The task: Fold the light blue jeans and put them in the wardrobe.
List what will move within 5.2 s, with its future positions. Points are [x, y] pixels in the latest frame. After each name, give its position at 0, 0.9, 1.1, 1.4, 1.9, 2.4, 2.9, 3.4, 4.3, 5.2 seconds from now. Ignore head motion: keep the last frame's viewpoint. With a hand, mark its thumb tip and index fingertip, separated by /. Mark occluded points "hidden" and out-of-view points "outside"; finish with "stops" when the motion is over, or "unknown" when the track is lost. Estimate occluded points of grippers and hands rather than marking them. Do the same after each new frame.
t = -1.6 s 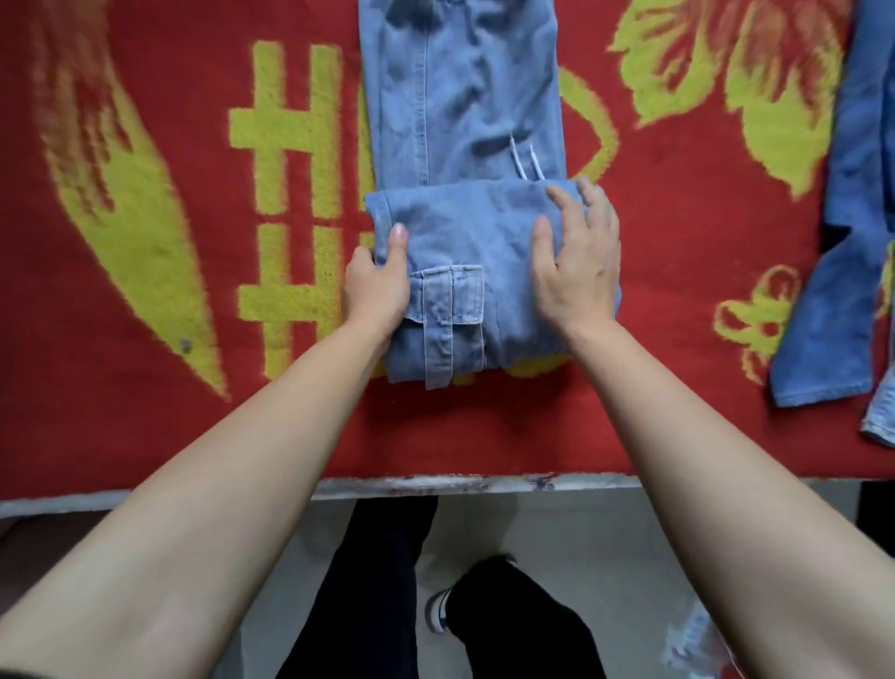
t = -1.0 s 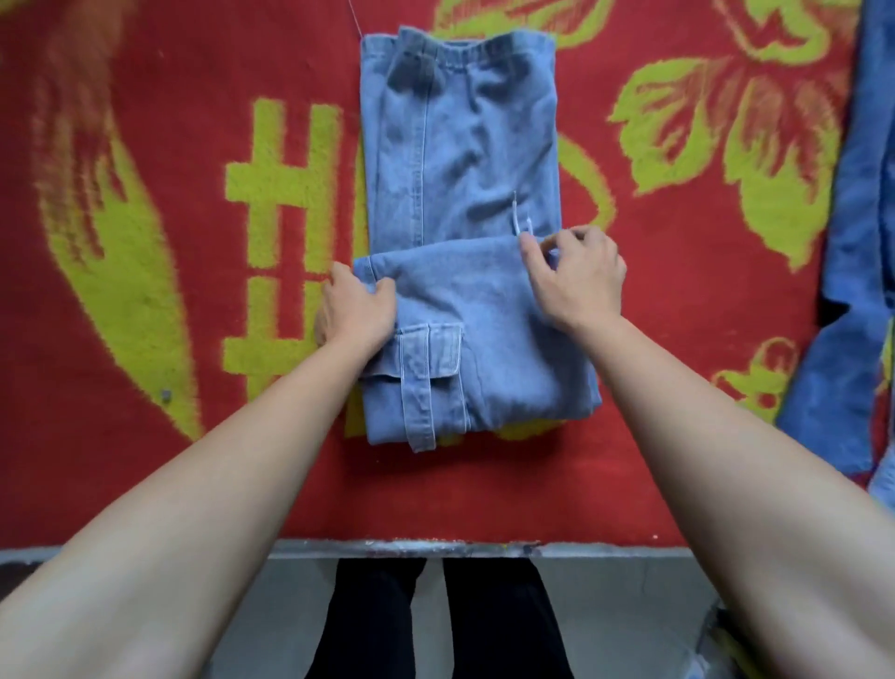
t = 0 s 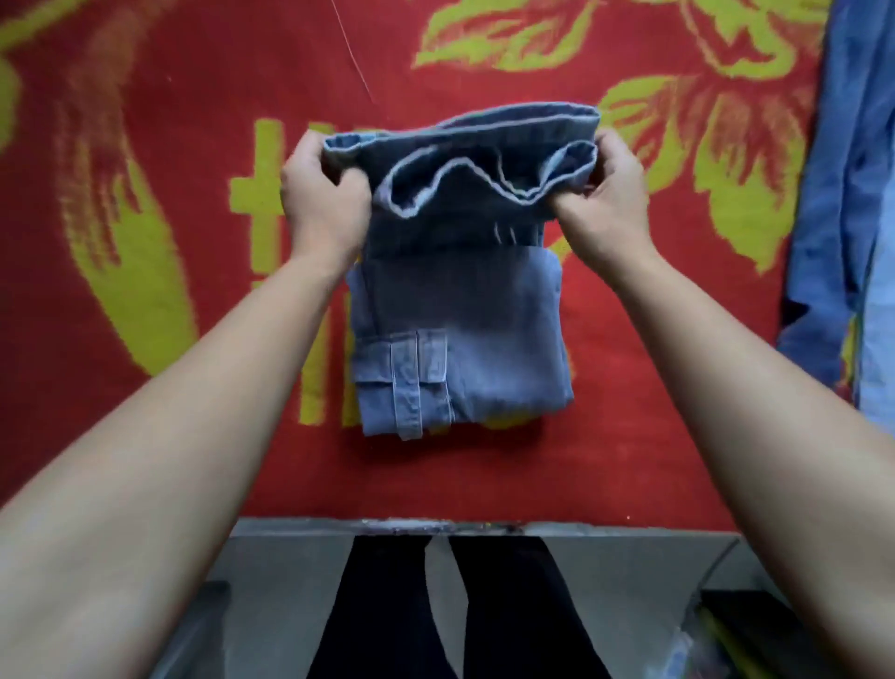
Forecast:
light blue cargo jeans: [459, 266] [455, 328] [455, 336] [462, 341] [463, 380] [450, 356] hidden hidden hidden hidden
left hand: [349, 177]/[355, 166] [437, 340]/[411, 292] [448, 376]/[418, 325] [429, 310]/[408, 280] [444, 382]/[431, 286] [389, 390]/[394, 360] unknown
right hand: [548, 188]/[555, 158] [488, 343]/[508, 301] [477, 376]/[498, 323] [497, 284]/[506, 262] [488, 382]/[475, 269] [505, 371]/[499, 336] unknown

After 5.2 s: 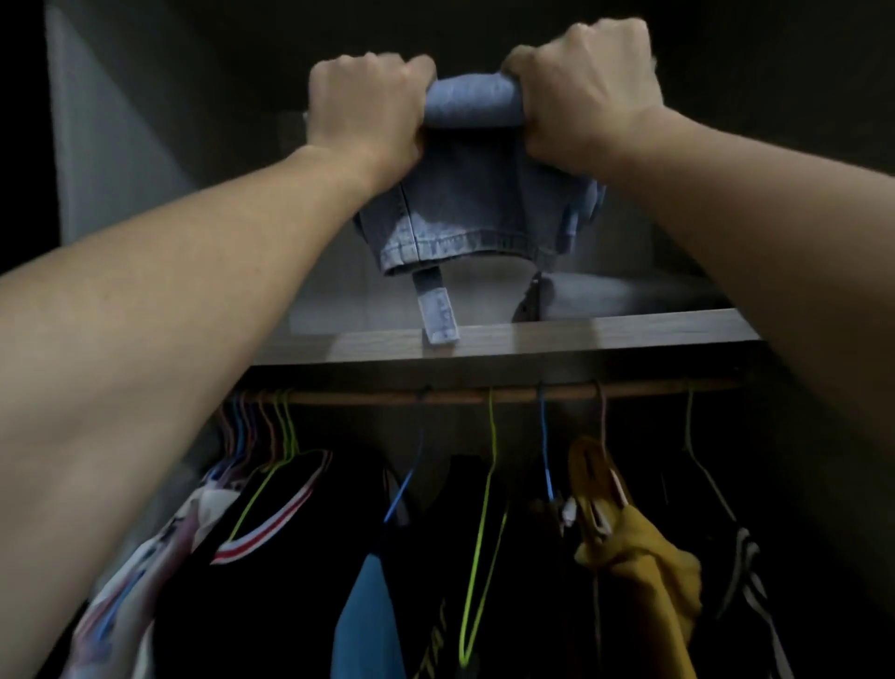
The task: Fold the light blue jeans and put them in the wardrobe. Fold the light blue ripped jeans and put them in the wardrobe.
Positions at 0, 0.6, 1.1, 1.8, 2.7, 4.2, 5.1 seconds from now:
light blue cargo jeans: [473, 175] [426, 288] [421, 298] [440, 300] [348, 309] hidden hidden
left hand: [412, 110]/[414, 81] [396, 284]/[398, 266] [392, 321]/[384, 305] [407, 325]/[412, 295] [447, 302]/[429, 238] unknown
right hand: [517, 115]/[526, 70] [458, 271]/[455, 256] [452, 315]/[457, 299] [483, 311]/[471, 294] [579, 316]/[612, 255] unknown

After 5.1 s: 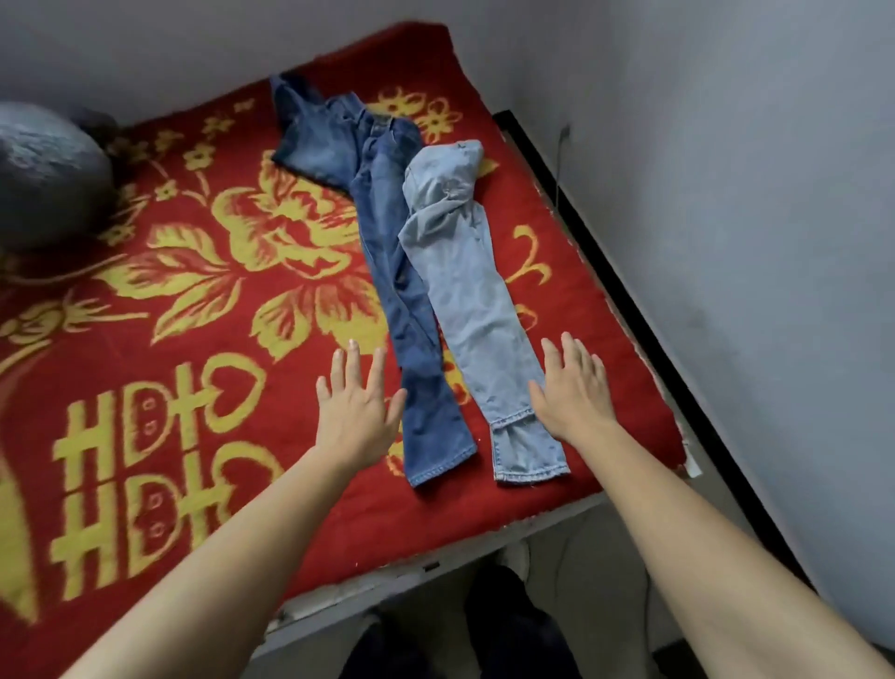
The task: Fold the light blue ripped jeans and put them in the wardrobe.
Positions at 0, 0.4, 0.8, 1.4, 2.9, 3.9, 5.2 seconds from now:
light blue ripped jeans: [468, 294] [468, 294] [468, 318] [471, 360] [409, 438] [283, 339] [88, 595]
left hand: [402, 388]/[375, 346] [429, 392]/[413, 363] [423, 381]/[422, 378] [441, 326]/[426, 286] [431, 379]/[422, 385] outside outside
right hand: [535, 378]/[552, 336] [499, 391]/[513, 361] [485, 349]/[507, 339] [486, 471]/[496, 475] [437, 426]/[411, 408] [346, 218]/[306, 180] [81, 545]/[143, 501]

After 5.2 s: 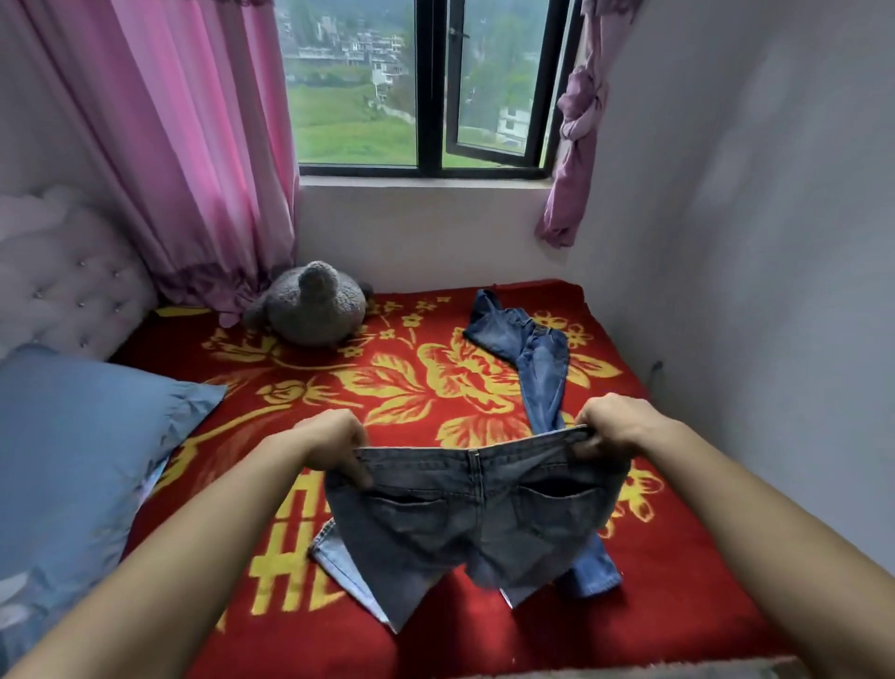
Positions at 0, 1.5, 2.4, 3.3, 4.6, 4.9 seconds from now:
light blue ripped jeans: [468, 525] [451, 371] [448, 535] [453, 552] [452, 525] [418, 524]
left hand: [372, 488]/[357, 470] [363, 387]/[371, 384] outside [445, 663]/[448, 659] [495, 601]/[490, 590] [394, 603]/[394, 590]
right hand: [573, 454]/[591, 446] [537, 375]/[525, 362] outside [541, 675]/[537, 664] [499, 510]/[496, 508] [410, 505]/[410, 498]

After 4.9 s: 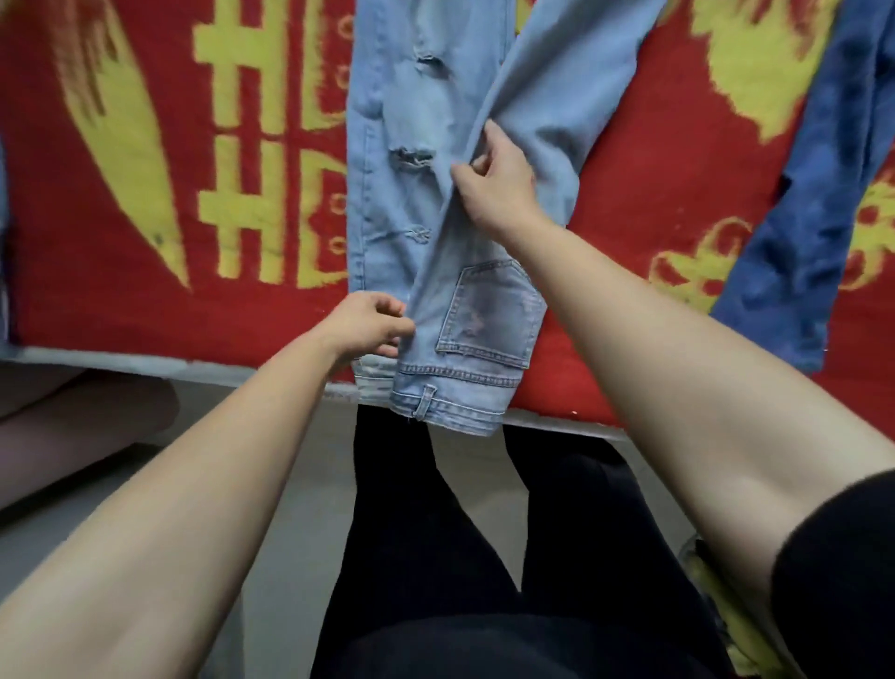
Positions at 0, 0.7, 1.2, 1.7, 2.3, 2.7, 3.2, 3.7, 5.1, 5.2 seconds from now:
light blue ripped jeans: [468, 210] [435, 199] [438, 121] [460, 82] [456, 47] [448, 58] [440, 104] [428, 151] [391, 407] [391, 413]
left hand: [408, 337]/[407, 325] [356, 325]/[346, 319] [393, 70]/[378, 71] [443, 47]/[429, 48] [413, 4]/[419, 10] [408, 3]/[406, 26] [379, 29]/[367, 53] [368, 238]/[351, 258] [339, 526]/[316, 492] [337, 507]/[330, 489]
right hand: [456, 165]/[461, 143] [341, 189]/[372, 136] outside outside outside outside outside [464, 183]/[523, 158] [457, 558]/[480, 532] [473, 544]/[464, 532]

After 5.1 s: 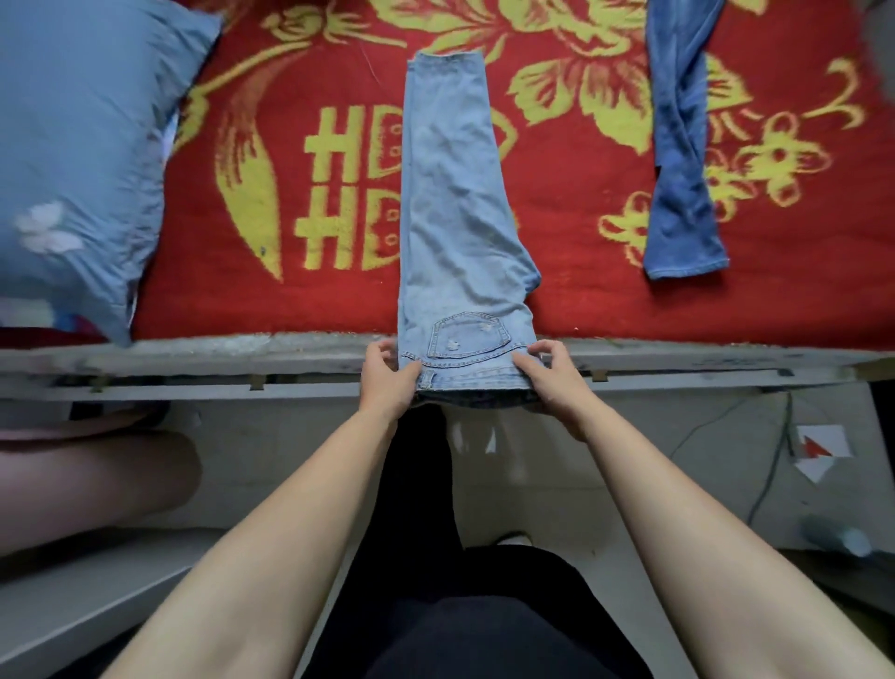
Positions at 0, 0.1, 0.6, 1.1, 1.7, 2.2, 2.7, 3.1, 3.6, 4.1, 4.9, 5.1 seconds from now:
light blue ripped jeans: [459, 231] [460, 227] [451, 205] [460, 228] [454, 215] [456, 226] [452, 217] [452, 212] [456, 212] [455, 204] [458, 223] [457, 234]
left hand: [419, 363]/[399, 345] [419, 339]/[412, 333] [415, 262]/[406, 265] [425, 231]/[416, 242] [438, 269]/[422, 250] [420, 311]/[437, 280] [412, 274]/[418, 268] [409, 217]/[404, 219] [412, 215]/[402, 226] [433, 128]/[417, 146] [424, 251]/[434, 247] [431, 267]/[439, 271]
right hand: [513, 354]/[525, 351] [523, 327]/[515, 330] [493, 245]/[507, 264] [496, 229]/[519, 249] [474, 280]/[498, 238] [503, 310]/[483, 271] [508, 260]/[497, 254] [492, 194]/[507, 200] [489, 197]/[510, 201] [466, 117]/[475, 128] [497, 248]/[487, 246] [477, 259]/[485, 262]

